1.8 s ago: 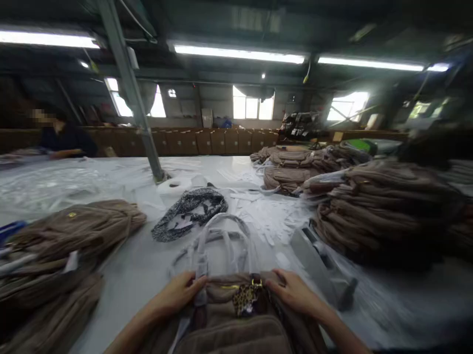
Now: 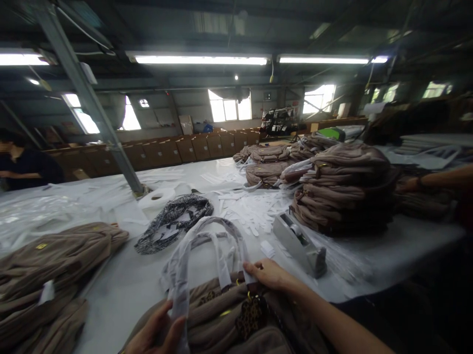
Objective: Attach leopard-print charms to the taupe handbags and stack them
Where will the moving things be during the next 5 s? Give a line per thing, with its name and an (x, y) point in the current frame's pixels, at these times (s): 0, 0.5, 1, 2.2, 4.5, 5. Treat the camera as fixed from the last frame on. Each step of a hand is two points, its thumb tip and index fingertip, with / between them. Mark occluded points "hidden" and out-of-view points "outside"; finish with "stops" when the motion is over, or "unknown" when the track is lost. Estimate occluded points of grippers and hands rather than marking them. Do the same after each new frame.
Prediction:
taupe handbag with white-wrapped handles: (220, 332) (219, 321) (216, 312) (223, 310) (244, 275) (244, 275)
leopard-print charm with gold ring: (251, 315) (248, 308) (243, 301) (240, 286) hidden hidden
right hand: (245, 261)/(254, 281) (235, 260)/(242, 278) (233, 256)/(240, 268) (244, 254)/(246, 258) (365, 219)/(362, 224) (347, 249)/(343, 254)

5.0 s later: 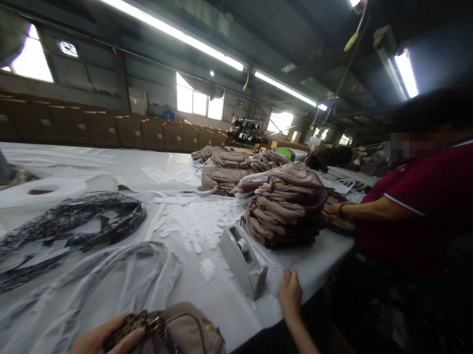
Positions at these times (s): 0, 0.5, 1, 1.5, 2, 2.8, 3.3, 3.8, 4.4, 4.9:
thin clear plastic tie: hidden (283, 242) (262, 276) (272, 275) hidden hidden hidden hidden (261, 309) outside
right hand: (285, 266)/(281, 270) (281, 238)/(277, 240) (275, 278)/(271, 274) (276, 261)/(272, 276) (257, 248)/(257, 253) (260, 244)/(260, 245) (266, 239)/(267, 252) (281, 254)/(277, 263) (261, 308)/(260, 322) unknown

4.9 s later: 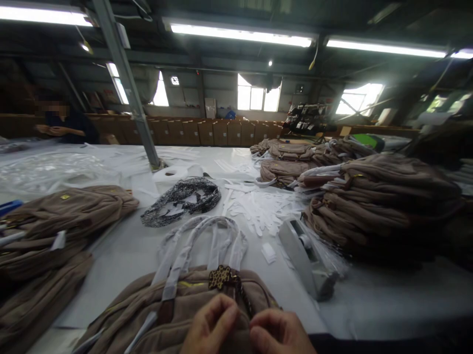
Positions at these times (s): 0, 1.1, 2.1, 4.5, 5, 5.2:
leopard-print charm with gold ring: (220, 277) (242, 290) (256, 303) hidden (228, 323) (226, 321)
left hand: (235, 301)/(233, 316) (242, 306)/(245, 317) (215, 294)/(215, 306) unknown

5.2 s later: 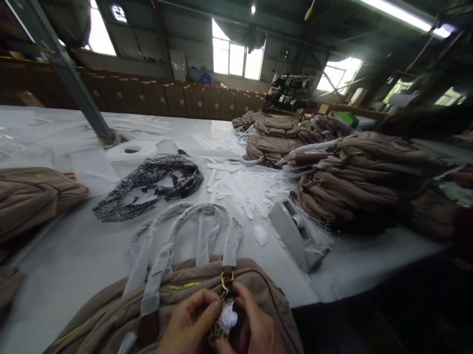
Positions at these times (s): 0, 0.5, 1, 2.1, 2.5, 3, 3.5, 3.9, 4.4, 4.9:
leopard-print charm with gold ring: (225, 321) (217, 321) (229, 330) (229, 323) (229, 319) (226, 329) (232, 323) (224, 328) stops
left hand: (222, 301)/(219, 312) (220, 300)/(216, 310) (227, 307)/(224, 320) (224, 298)/(231, 309) (224, 297)/(231, 307) (231, 290)/(238, 293) (226, 295)/(228, 306) (221, 298)/(222, 308) (218, 303)/(218, 313) (220, 305)/(221, 316)
right hand: (230, 337)/(234, 286) (260, 300)/(245, 283) (230, 307)/(227, 298) (240, 294)/(234, 294) (234, 290)/(236, 296) (237, 301)/(230, 304) (247, 285)/(242, 288) (243, 300)/(234, 299) (238, 297)/(229, 293) (236, 300)/(229, 297)

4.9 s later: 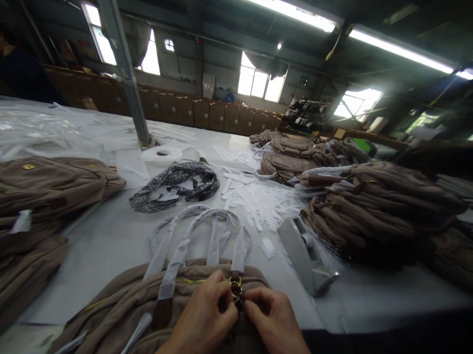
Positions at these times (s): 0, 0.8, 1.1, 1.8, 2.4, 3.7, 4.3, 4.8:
leopard-print charm with gold ring: (234, 321) (236, 316) (233, 319) (236, 317) (235, 323) (223, 318) (222, 318) (225, 315)
left hand: (229, 303)/(229, 312) (235, 294)/(237, 309) (235, 296)/(238, 310) (245, 285)/(247, 298) (244, 284)/(246, 300) (231, 281)/(227, 288) (232, 282)/(229, 288) (234, 271)/(233, 284)
right hand: (244, 302)/(237, 298) (248, 293)/(240, 290) (242, 294)/(240, 303) (264, 268)/(257, 274) (244, 284)/(239, 283) (252, 284)/(243, 290) (244, 277)/(234, 282) (245, 277)/(238, 274)

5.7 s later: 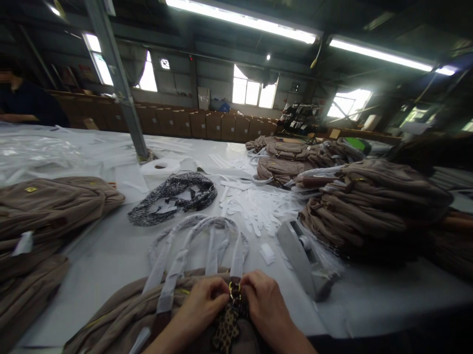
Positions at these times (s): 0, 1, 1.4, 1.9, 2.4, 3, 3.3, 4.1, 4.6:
leopard-print charm with gold ring: (226, 326) (225, 325) (225, 325) (225, 324) (228, 314) (229, 310) stops
thin clear plastic tie: hidden hidden hidden (209, 279) (226, 274) (224, 277) hidden hidden hidden
left hand: (228, 295)/(231, 301) (227, 287)/(225, 297) (216, 298)/(220, 304) (207, 282)/(199, 293) (224, 267)/(219, 261) (223, 271)/(224, 275) (222, 270)/(221, 281) (228, 274)/(226, 287) (227, 281)/(225, 292)
right hand: (249, 285)/(240, 293) (231, 290)/(224, 292) (231, 287)/(228, 293) (229, 282)/(228, 292) (225, 281)/(227, 289) (227, 282)/(226, 288) (228, 281)/(227, 290) (227, 283)/(228, 293) (232, 283)/(230, 294)

